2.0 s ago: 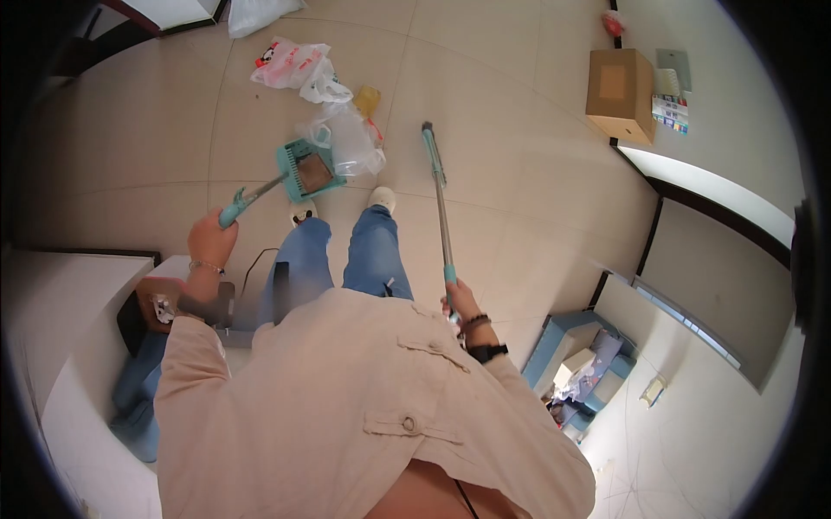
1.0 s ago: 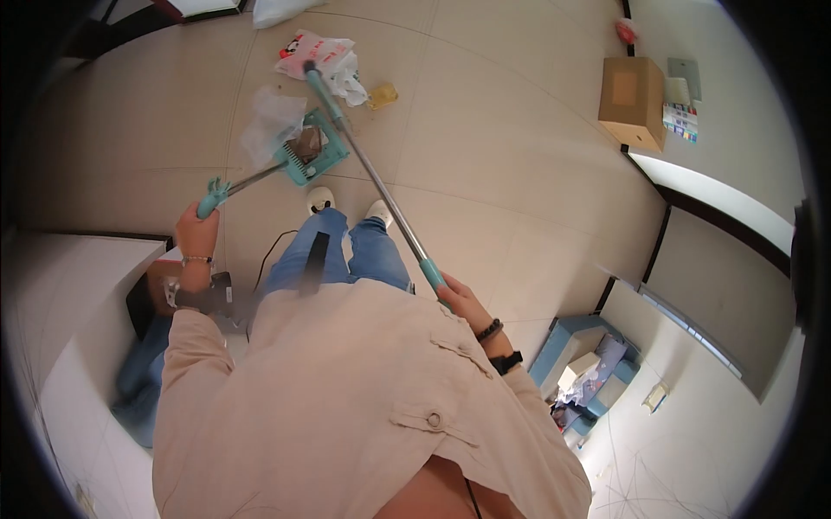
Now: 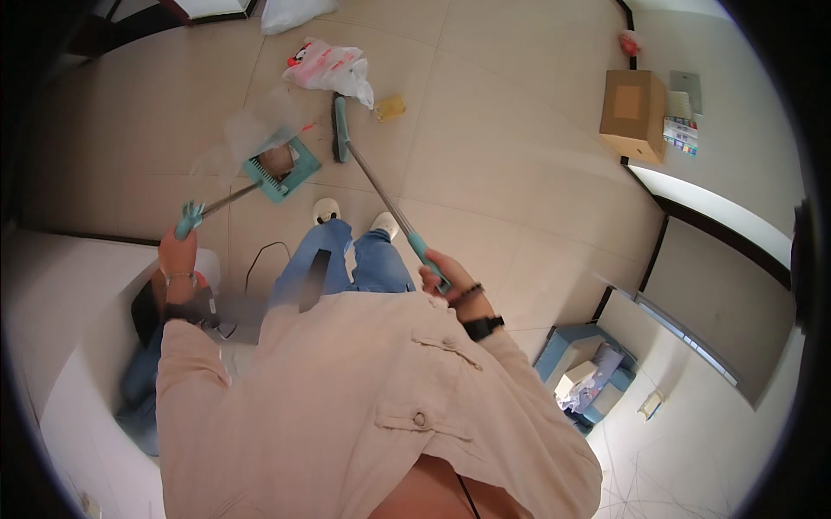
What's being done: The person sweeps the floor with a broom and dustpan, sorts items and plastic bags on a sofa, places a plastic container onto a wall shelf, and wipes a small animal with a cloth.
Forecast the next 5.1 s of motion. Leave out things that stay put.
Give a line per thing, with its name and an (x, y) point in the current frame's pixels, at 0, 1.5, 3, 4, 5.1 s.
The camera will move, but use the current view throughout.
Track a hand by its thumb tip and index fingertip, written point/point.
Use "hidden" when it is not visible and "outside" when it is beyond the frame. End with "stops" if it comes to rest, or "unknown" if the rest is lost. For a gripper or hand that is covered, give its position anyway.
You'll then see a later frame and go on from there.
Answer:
teal broom: (369, 176) (538, 75) (385, 72) (186, 170) (203, 107)
teal long-handled dustpan: (266, 178) (317, 115) (236, 143) (162, 273) (157, 219)
brown cardboard scrap: (277, 161) (325, 101) (246, 125) (162, 256) (157, 199)
small white plastic bag: (357, 87) (357, 87) (359, 99) (419, 91) (419, 91)
clear bag with red strip: (264, 122) (264, 122) (264, 122) (269, 121) (346, 93)
left hand: (189, 229)/(181, 227) (239, 186)/(230, 193) (208, 201)/(204, 205) (176, 367)/(171, 368) (148, 342)/(147, 348)
right hand: (426, 254)/(425, 261) (536, 96)/(534, 101) (448, 141)/(445, 134) (305, 206)/(321, 206) (280, 135)/(300, 140)

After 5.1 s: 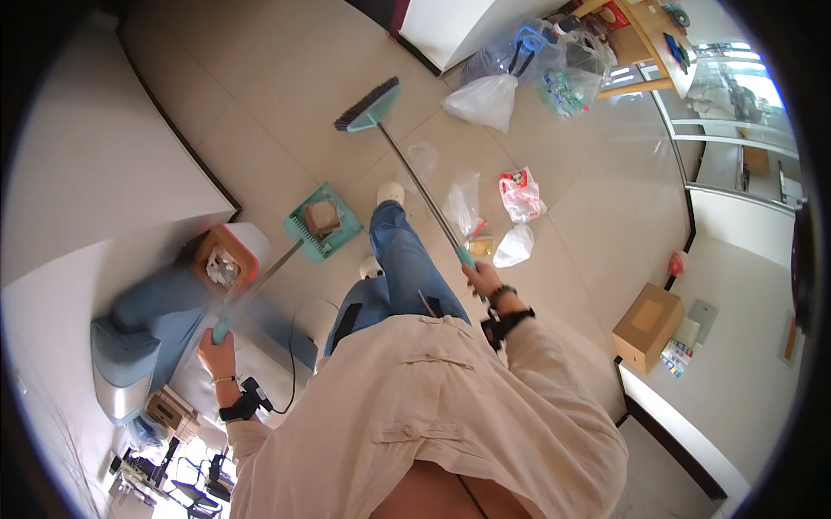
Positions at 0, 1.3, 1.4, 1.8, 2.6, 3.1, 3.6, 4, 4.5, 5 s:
teal broom: (412, 175) (392, 68) (392, 84) (394, 132) (447, 156) (458, 256) (488, 286) (500, 277) (447, 245) (356, 231)
teal long-handled dustpan: (309, 234) (284, 43) (287, 46) (306, 52) (364, 104) (406, 115) (439, 127) (479, 143) (523, 163) (523, 162)
brown cardboard scrap: (322, 217) (303, 36) (306, 39) (327, 47) (383, 97) (426, 114) (459, 132) (496, 152) (529, 179) (526, 181)
clear bag with red strip: (462, 204) (462, 204) (462, 204) (462, 204) (462, 204) (462, 204) (462, 204) (529, 266) (470, 270) (470, 270)
small clear plastic wrapper: (418, 166) (421, 68) (421, 67) (444, 103) (487, 170) (501, 225) (515, 230) (535, 238) (478, 231) (478, 231)
left hand: (225, 332)/(219, 336) (218, 61)/(215, 63) (219, 60)/(215, 63) (236, 49)/(233, 50) (270, 54)/(262, 51) (318, 44)/(308, 43) (381, 51)/(374, 43) (453, 72)/(443, 64) (534, 100)/(534, 94) (556, 113)/(556, 108)
right hand: (463, 266)/(467, 275) (397, 125)/(393, 146) (393, 139)/(388, 169) (375, 222)/(373, 244) (410, 245)/(404, 260) (425, 346)/(421, 356) (492, 364)/(494, 370) (478, 368)/(481, 373) (321, 290)/(307, 300) (319, 204)/(306, 198)

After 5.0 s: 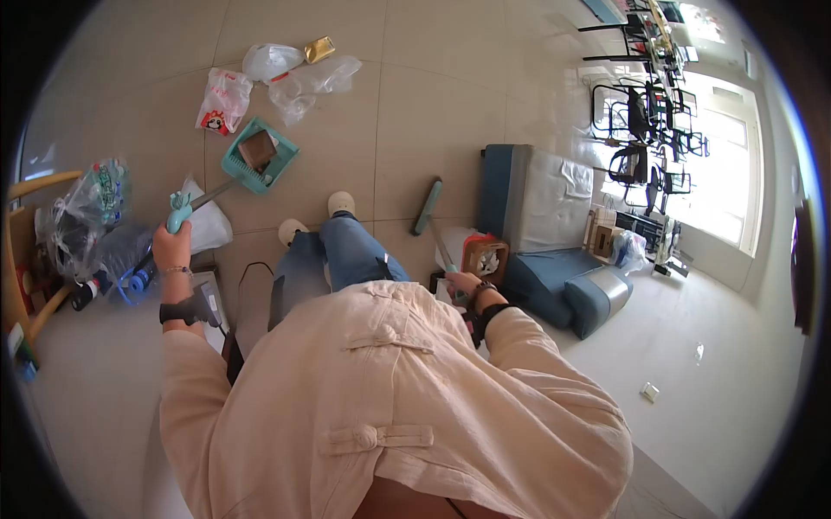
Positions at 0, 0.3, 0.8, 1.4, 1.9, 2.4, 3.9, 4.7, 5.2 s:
teal broom: (435, 234) (360, 187) (469, 188) (412, 153) (455, 169) (514, 163) (567, 137) hidden hidden
teal long-handled dustpan: (245, 171) (257, 167) (267, 156) (270, 165) (303, 165) (645, 138) hidden hidden hidden
brown cardboard scrap: (257, 149) (270, 145) (277, 138) (280, 143) (314, 143) (645, 131) hidden hidden hidden
left hand: (184, 220)/(175, 223) (188, 205)/(177, 211) (183, 209)/(166, 200) (182, 224)/(154, 213) (200, 214)/(176, 205) (692, 116)/(694, 85) (639, 25)/(641, 22) outside outside
right hand: (445, 276)/(447, 285) (391, 254)/(395, 264) (468, 241)/(469, 251) (462, 216)/(455, 222) (486, 229)/(479, 231) (544, 221)/(535, 215) (596, 205)/(588, 196) (607, 50)/(602, 51) (625, 39)/(623, 40)

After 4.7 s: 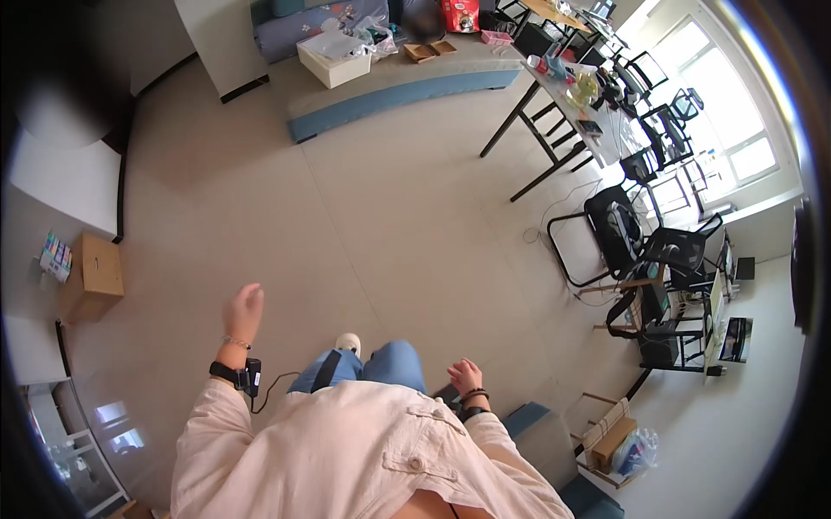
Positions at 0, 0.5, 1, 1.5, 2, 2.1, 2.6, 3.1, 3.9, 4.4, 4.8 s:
clear folder of papers: (332, 45) (332, 45) (332, 45) (332, 45) (318, 36) (302, 41) (275, 60) (305, 59) (328, 57) stops
tangled white ribbon: hidden (357, 54) (357, 54) (357, 54) (357, 54) (357, 54) (361, 56) (378, 33) stops
black printed mouse pad: hidden hidden hidden hidden (344, 52) (344, 52) (344, 52) (348, 53) (346, 15) (347, 50) (340, 51)
left hand: (260, 294)/(257, 288) (343, 137)/(342, 135) (320, 68)/(317, 70) (333, 56)/(330, 65) (305, 43)/(303, 47) (290, 50)/(287, 52) (272, 70)/(268, 75) (299, 68)/(296, 69) (322, 63)/(318, 71) (326, 66)/(319, 70) (318, 65)/(323, 75)
right hand: (463, 361)/(461, 357) (513, 219)/(512, 222) (423, 71)/(423, 73) (401, 43)/(400, 46) (378, 41)/(377, 44) (369, 40)/(370, 42) (365, 45)/(365, 45) (362, 48)/(369, 55) (361, 7)/(361, 7) (356, 45)/(359, 46) (347, 46)/(350, 49)

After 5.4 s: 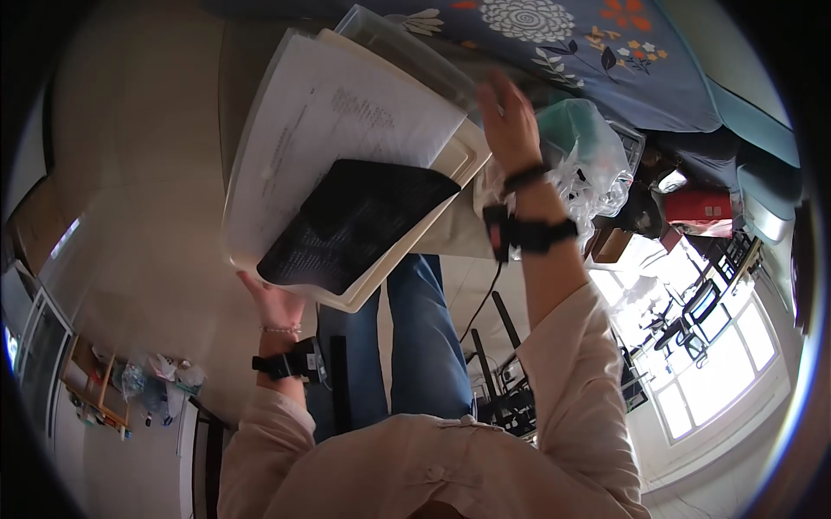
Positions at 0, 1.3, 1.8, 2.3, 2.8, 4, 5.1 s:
clear folder of papers: (340, 140) (426, 73) (467, 103) stops
tangled white ribbon: (595, 192) (595, 192) (583, 203) (589, 271) (607, 285) (639, 208) (639, 208)
black printed mouse pad: (351, 223) (345, 115) (287, 76) (299, 87) stops
storage box with cream lid: (377, 162) (366, 122) (362, 128) stops
translucent shopping bag filled with items: (578, 156) (578, 156) (578, 156) (578, 156) (572, 206) (575, 222) (654, 322)
left hand: (235, 269)/(274, 240) (276, 118)/(240, 83) (208, 125)/(212, 110) (534, 278)/(484, 242) (508, 249)/(508, 250) (492, 314)/(487, 317) (571, 381)/(568, 340)
right hand: (481, 93)/(498, 73) (478, 170)/(505, 145) (520, 212)/(567, 192) (623, 311)/(613, 305) (654, 320)/(632, 323) (592, 201)/(599, 189) (601, 388)/(616, 356)

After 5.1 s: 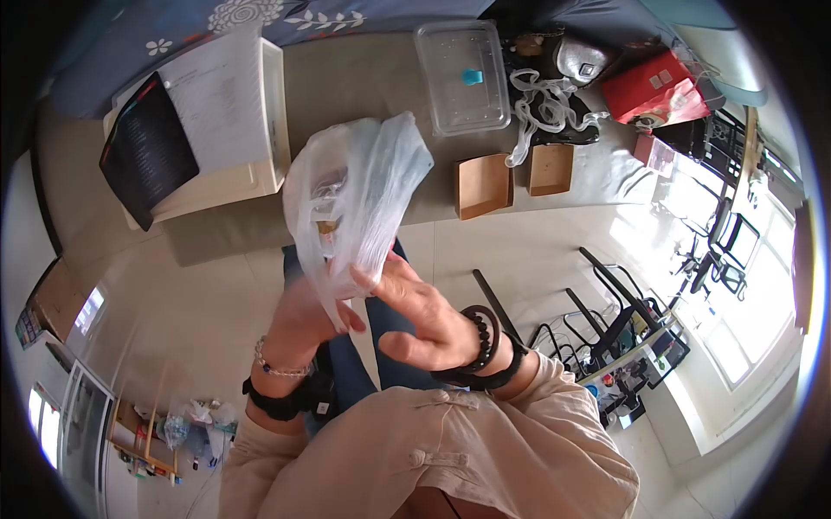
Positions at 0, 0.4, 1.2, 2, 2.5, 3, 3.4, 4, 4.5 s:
clear folder of papers: (212, 104) (212, 104) (212, 104) (212, 104) (212, 104) (212, 104) (212, 104) (153, 86) (148, 89)
black printed mouse pad: (147, 148) (147, 148) (147, 148) (147, 148) (147, 148) (143, 148) (189, 120) (197, 126) (194, 136)
translucent shopping bag filled with items: (353, 188) (363, 171) (327, 180) (320, 190) (339, 188) (332, 256) (328, 267) (278, 272) (205, 259)
left hand: (342, 325)/(350, 273) (359, 312)/(363, 291) (250, 246)/(258, 243) (288, 240)/(291, 229) (221, 229)/(191, 200) (142, 193)/(125, 169) (195, 176)/(192, 149) (128, 155)/(132, 164) (127, 170)/(133, 174)
right hand: (382, 333)/(357, 272) (332, 303)/(297, 234) (400, 232)/(402, 244) (386, 266)/(386, 253) (360, 220)/(353, 206) (396, 284)/(399, 288) (392, 304)/(392, 311) (346, 325)/(351, 334) (266, 341)/(272, 341)

